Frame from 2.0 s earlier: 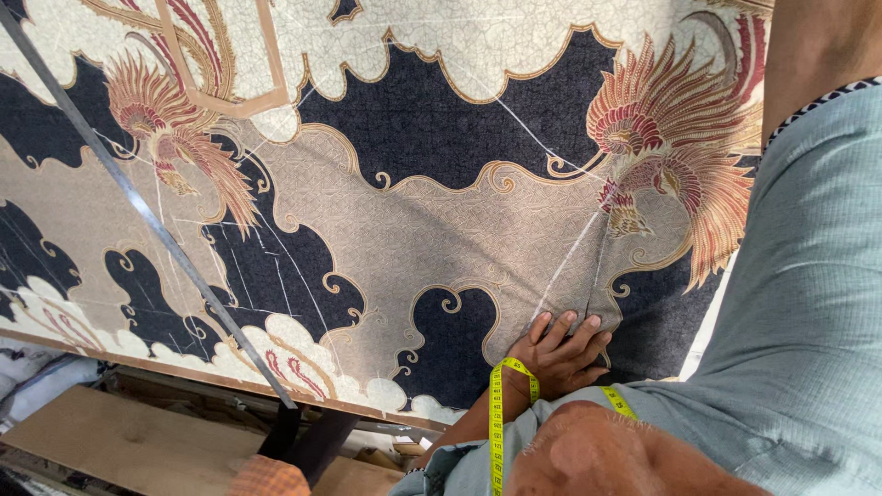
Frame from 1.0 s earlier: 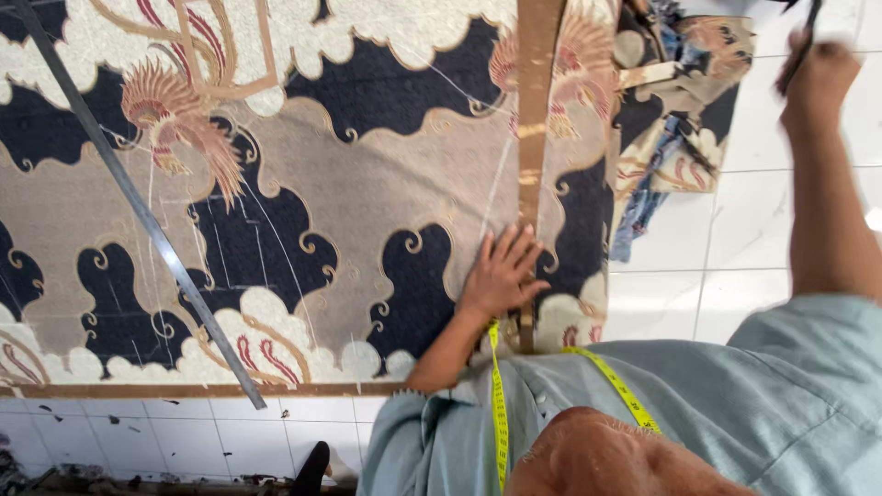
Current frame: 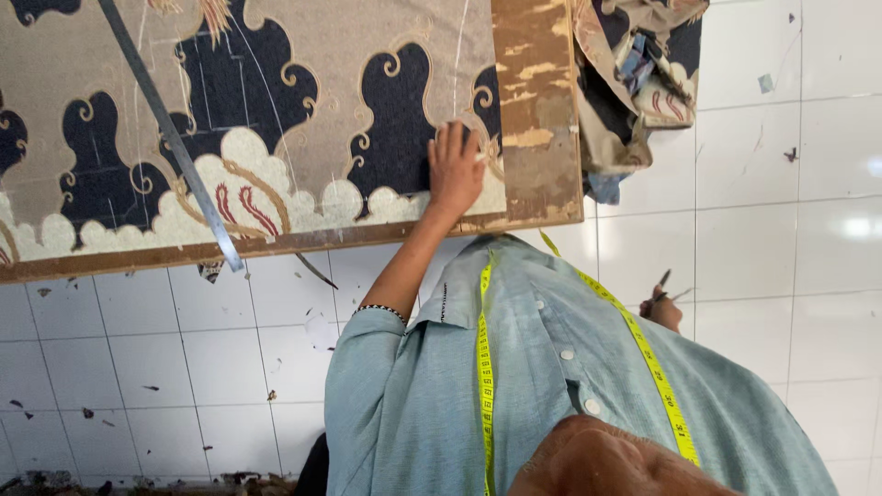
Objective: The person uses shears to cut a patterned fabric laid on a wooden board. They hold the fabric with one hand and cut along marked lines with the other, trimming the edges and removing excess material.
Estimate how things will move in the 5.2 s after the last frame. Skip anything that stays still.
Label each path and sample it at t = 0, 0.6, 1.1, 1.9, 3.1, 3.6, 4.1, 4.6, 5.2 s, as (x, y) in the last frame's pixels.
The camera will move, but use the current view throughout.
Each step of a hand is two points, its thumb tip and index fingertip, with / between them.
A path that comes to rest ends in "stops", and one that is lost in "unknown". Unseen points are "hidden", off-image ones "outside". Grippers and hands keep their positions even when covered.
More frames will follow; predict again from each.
black tailor's shears: (657, 295) (671, 298) (757, 255) (630, 224) (342, 147) (286, 163) (199, 185) (196, 178) (262, 202)
long steel ruler: (165, 124) (165, 124) (165, 124) (165, 124) (143, 186) outside outside outside outside
left hand: (485, 161)/(477, 124) (494, 227)/(479, 199) (546, 205)/(526, 191) (435, 264)/(431, 258) (214, 237)/(222, 244) (57, 266)/(59, 261) outside outside (57, 179)/(55, 174)
right hand: (657, 267)/(649, 284) (676, 282)/(665, 295) (753, 248)/(750, 259) (633, 248)/(634, 244) (356, 168)/(360, 166) (295, 188)/(300, 186) (205, 210)/(213, 207) (199, 201)/(205, 201) (255, 225)/(262, 227)

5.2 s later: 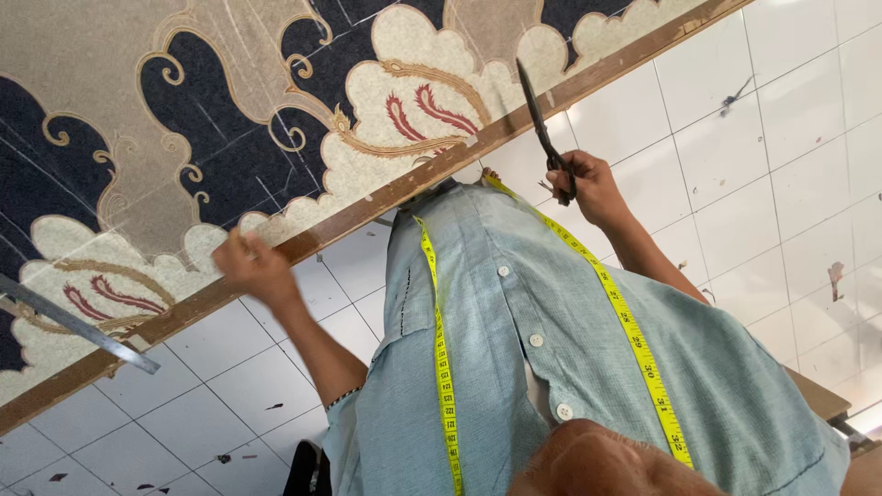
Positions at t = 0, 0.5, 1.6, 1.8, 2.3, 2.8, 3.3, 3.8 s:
black tailor's shears: (547, 143) (572, 165) (556, 160) (553, 159) (553, 154) (552, 147) (546, 132) (543, 105)
left hand: (250, 238)/(242, 233) (522, 130)/(518, 113) (521, 123)/(523, 108) (521, 123)/(522, 107) (519, 121)/(522, 104) (519, 118)/(521, 103) (524, 114)/(524, 100) (529, 115)/(529, 97)
right hand: (552, 174)/(554, 174) (586, 185)/(588, 193) (568, 187)/(569, 198) (564, 186)/(567, 196) (560, 179)/(565, 189) (557, 170)/(563, 183) (551, 152)/(559, 169) (549, 125)/(552, 144)

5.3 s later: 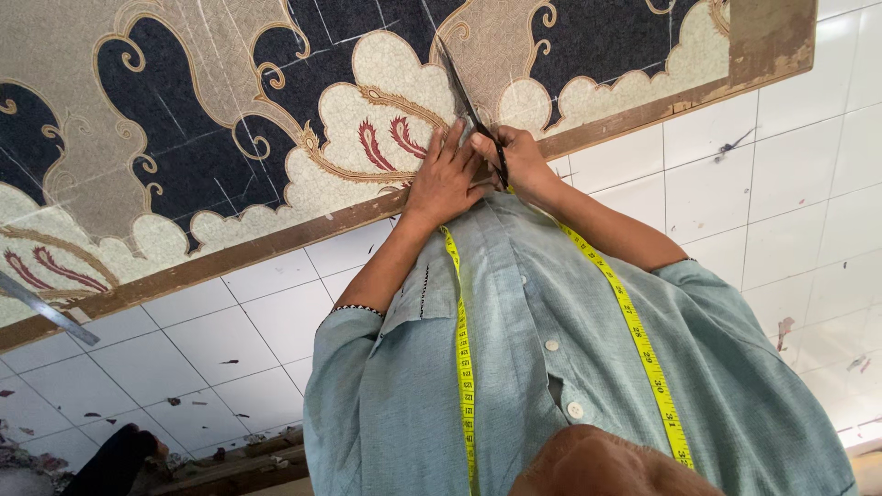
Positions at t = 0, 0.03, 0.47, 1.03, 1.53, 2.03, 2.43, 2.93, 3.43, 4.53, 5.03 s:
black tailor's shears: (471, 113) (472, 111) (466, 90) (459, 63) (451, 38) (440, 14) outside outside outside outside outside
left hand: (487, 188)/(484, 142) (486, 190)/(484, 143) (484, 184)/(485, 142) (482, 181)/(486, 134) (480, 184)/(488, 136) (478, 183)/(487, 131) (477, 186)/(486, 131) (478, 184)/(487, 130) (473, 161)/(486, 126) stops
right hand: (476, 138)/(481, 151) (476, 138)/(481, 152) (470, 115)/(482, 134) (462, 86)/(472, 103) (453, 57)/(465, 81) (441, 29)/(450, 51) outside/(446, 26) outside outside outside outside

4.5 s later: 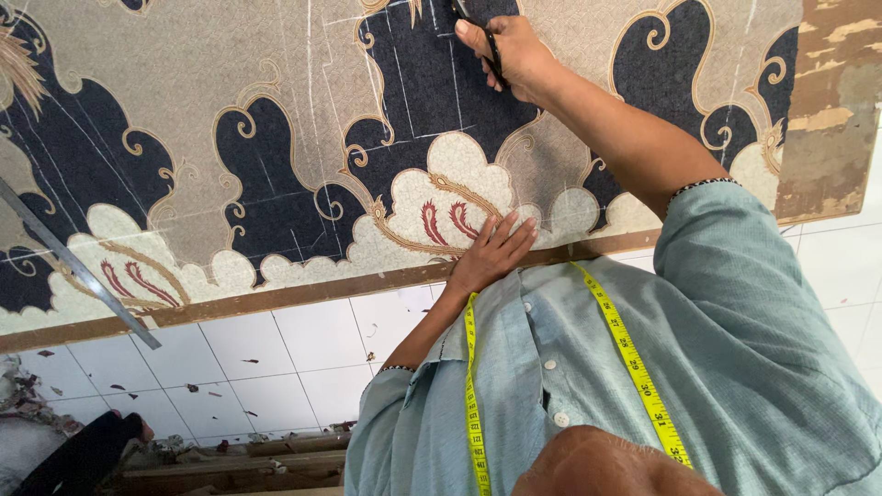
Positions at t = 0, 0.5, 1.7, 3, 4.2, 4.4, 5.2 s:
black tailor's shears: (470, 22) (479, 17) (717, 314) (724, 288) (726, 279) (721, 277) (745, 267)
left hand: (516, 250)/(533, 230) (515, 254)/(531, 230) (645, 276)/(659, 261) (719, 253)/(728, 243) (723, 251)/(736, 240) (724, 251)/(738, 240) (733, 247)/(742, 235)
right hand: (458, 27)/(478, 50) (443, 11)/(465, 27) (715, 331)/(707, 343) (726, 319)/(715, 322) (723, 309)/(720, 306) (716, 309)/(716, 311) (741, 291)/(736, 299)

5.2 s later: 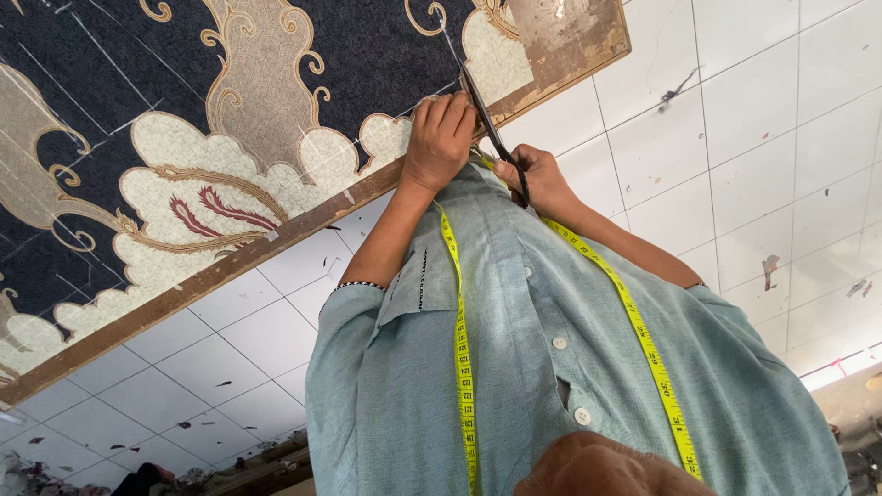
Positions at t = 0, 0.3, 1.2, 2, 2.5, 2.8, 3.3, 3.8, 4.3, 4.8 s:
black tailor's shears: (496, 138) (500, 134) (483, 98) (462, 65) (454, 42) (444, 12) outside outside outside outside
left hand: (469, 121)/(470, 105) (484, 143)/(477, 109) (477, 130)/(471, 101) (470, 135)/(468, 113) (473, 135)/(470, 108) (471, 135)/(473, 104) (474, 130)/(479, 95) (474, 122)/(479, 91) stops
right hand: (494, 165)/(507, 175) (497, 160)/(511, 171) (482, 124)/(494, 138) (464, 91)/(475, 111) (452, 62)/(467, 88) (442, 31)/(457, 60) outside/(446, 32) outside/(435, 8) outside outside

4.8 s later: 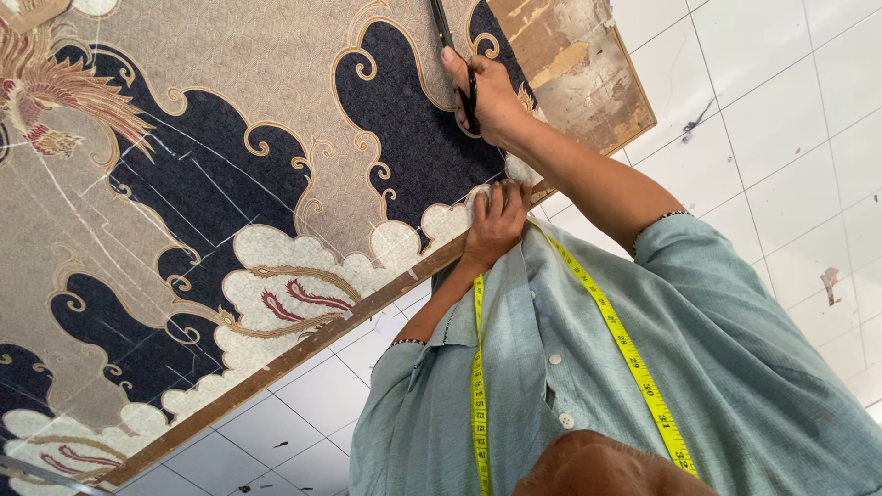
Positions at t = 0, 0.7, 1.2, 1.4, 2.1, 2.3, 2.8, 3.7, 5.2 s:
black tailor's shears: (452, 52) (443, 15) (444, 10) (440, 3) outside outside outside (662, 22) (598, 67)
narrow patterned fabric offcut: hidden hidden hidden hidden hidden hidden hidden (522, 72) (525, 10)
left hand: (518, 208)/(524, 180) (517, 203)/(524, 179) (518, 203)/(524, 178) (518, 201)/(523, 177) (518, 199)/(522, 177) (517, 196)/(522, 176) (517, 196)/(521, 175) (579, 153)/(577, 149) (523, 156)/(522, 154)
right hand: (447, 51)/(458, 80) (431, 5)/(439, 33) outside/(432, 7) outside outside outside outside (665, 47)/(672, 55) (637, 67)/(634, 57)

